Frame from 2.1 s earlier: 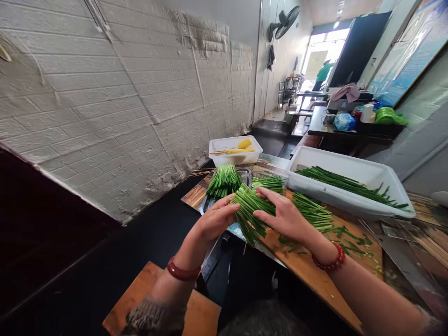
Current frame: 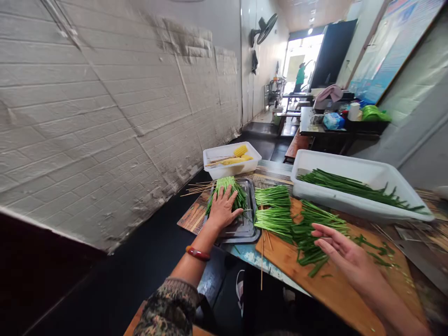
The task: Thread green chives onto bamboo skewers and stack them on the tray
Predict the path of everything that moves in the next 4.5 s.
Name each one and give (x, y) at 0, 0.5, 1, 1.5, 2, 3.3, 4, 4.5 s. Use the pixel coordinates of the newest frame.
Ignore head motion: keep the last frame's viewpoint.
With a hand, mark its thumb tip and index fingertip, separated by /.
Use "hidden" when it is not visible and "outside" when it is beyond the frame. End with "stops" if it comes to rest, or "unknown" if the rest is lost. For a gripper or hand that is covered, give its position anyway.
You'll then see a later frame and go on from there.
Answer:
chive skewer: (275, 221) (275, 221) (275, 221) (275, 221) (275, 221) (319, 223) (377, 272) (375, 280)
steel cleaver: (428, 269) (441, 277) outside outside stops
left hand: (242, 209)/(239, 192) (216, 207)/(218, 205) (338, 235)/(337, 230) (345, 249)/(346, 240) (265, 235)/(259, 241) (325, 263)/(325, 266) (368, 255)/(361, 235) (396, 276)/(372, 275)
right hand: (318, 239)/(312, 226) outside/(434, 274) outside outside (392, 301)/(374, 288) (360, 271)/(348, 243) (433, 300)/(426, 321) (429, 301)/(432, 328)

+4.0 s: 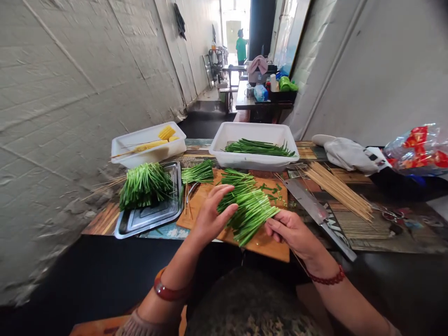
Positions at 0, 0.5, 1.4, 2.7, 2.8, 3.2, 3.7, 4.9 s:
chive skewer: (252, 214) (253, 219) (261, 223) (271, 226) (270, 227) (266, 231) stops
single chive piece: hidden hidden hidden (260, 194) (260, 194) (258, 198) (256, 200) (258, 210)
left hand: (235, 204)/(236, 191) (254, 212)/(247, 217) (259, 221)/(257, 215) (260, 200)/(257, 200) (262, 199)/(258, 198) (263, 199)/(259, 199) (259, 200)/(257, 201) (265, 208)/(254, 221)
right hand: (265, 219)/(268, 234) (269, 220)/(273, 235) (273, 218)/(274, 229) (283, 224)/(282, 234) (282, 223)/(283, 234) (279, 225)/(275, 236) (279, 226)/(276, 237) (276, 230)/(273, 240)

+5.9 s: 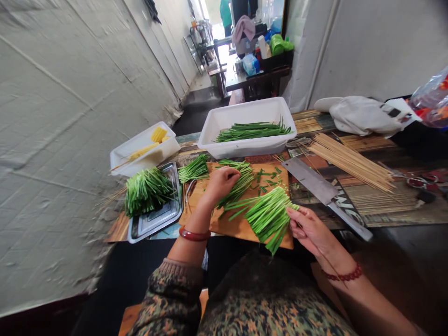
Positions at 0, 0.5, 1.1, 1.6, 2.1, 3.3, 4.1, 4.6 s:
chive skewer: (270, 217) (264, 219) (258, 222) (255, 224) (256, 224) (254, 220) (252, 219) (264, 216)
left hand: (238, 176)/(241, 178) (242, 182)/(244, 186) (251, 188)/(248, 190) (248, 192)/(245, 194) (245, 190)/(245, 195) (244, 190)/(247, 195) (255, 198)/(247, 208) (237, 182)/(240, 185)
right hand: (284, 211)/(290, 220) (279, 213)/(285, 223) (272, 216)/(276, 227) (267, 217)/(274, 229) (267, 217)/(272, 228) (267, 215)/(275, 227) (264, 216)/(270, 226) (277, 215)/(279, 220)

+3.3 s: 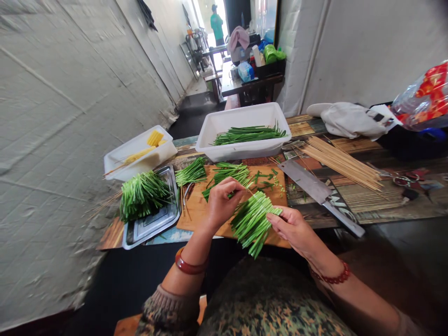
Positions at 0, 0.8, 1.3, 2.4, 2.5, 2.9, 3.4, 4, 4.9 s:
chive skewer: (253, 220) (252, 219) (263, 216) (267, 216) (267, 216) (259, 220) (251, 224) stops
single chive piece: hidden hidden hidden hidden hidden (233, 203) (228, 212) stops
left hand: (243, 190)/(246, 196) (254, 198)/(246, 209) (236, 184)/(239, 186) (238, 189)/(241, 192) (238, 189)/(241, 190) (245, 188)/(243, 189) (244, 192)/(241, 194) stops
right hand: (266, 214)/(274, 227) (263, 215)/(269, 226) (276, 215)/(278, 220) (282, 214)/(282, 219) (282, 214)/(282, 219) (274, 215)/(275, 223) (265, 219)/(268, 226) (265, 219)/(265, 223) (268, 220)/(273, 231)

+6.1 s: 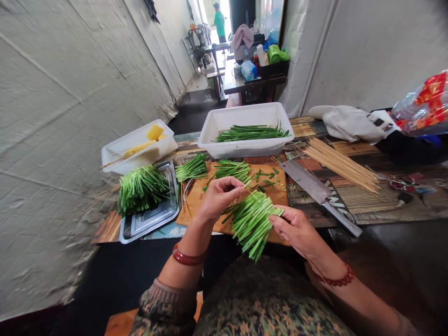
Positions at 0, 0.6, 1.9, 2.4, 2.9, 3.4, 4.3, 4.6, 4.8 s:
chive skewer: (253, 221) (253, 212) (266, 196) (267, 196) (266, 197) (266, 197) (266, 197) (262, 204) (262, 204)
steel cleaver: (314, 188) (314, 188) (318, 177) (290, 198) (285, 196) (281, 192) (300, 197) (312, 193) (310, 197)
left hand: (249, 191)/(244, 192) (256, 195)/(255, 199) (266, 210)/(264, 192) (267, 210)/(264, 191) (267, 210)/(264, 191) (267, 209)/(265, 191) (266, 209)/(266, 191) (243, 200)/(247, 183) (229, 208)/(234, 193)
right hand: (267, 216)/(264, 221) (265, 208)/(262, 208) (333, 204)/(324, 190) (311, 220)/(297, 211) (307, 220)/(295, 212) (300, 215)/(289, 208) (318, 221)/(318, 230) (334, 219)/(338, 238) (331, 225)/(337, 250)

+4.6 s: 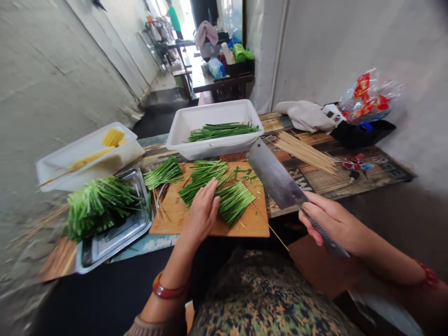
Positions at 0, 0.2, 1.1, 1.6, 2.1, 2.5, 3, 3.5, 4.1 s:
steel cleaver: (280, 183) (278, 187) (240, 212) (233, 223) (231, 219) (240, 226) (281, 175) (286, 176) (284, 179)
left hand: (220, 199)/(223, 182) (207, 210)/(211, 194) (219, 209)/(220, 197) (218, 211)/(218, 207) (216, 210)/(221, 213) (213, 210)/(217, 210) (209, 180)/(213, 181) (214, 195)/(217, 192) (209, 190)/(211, 185)
right hand: (300, 203)/(305, 219) (299, 209)/(306, 230) (268, 234)/(275, 254) (257, 246)/(251, 241) (256, 244)/(247, 237) (269, 247)/(267, 257) (300, 203)/(294, 191) (297, 198)/(292, 188) (270, 202)/(269, 208)

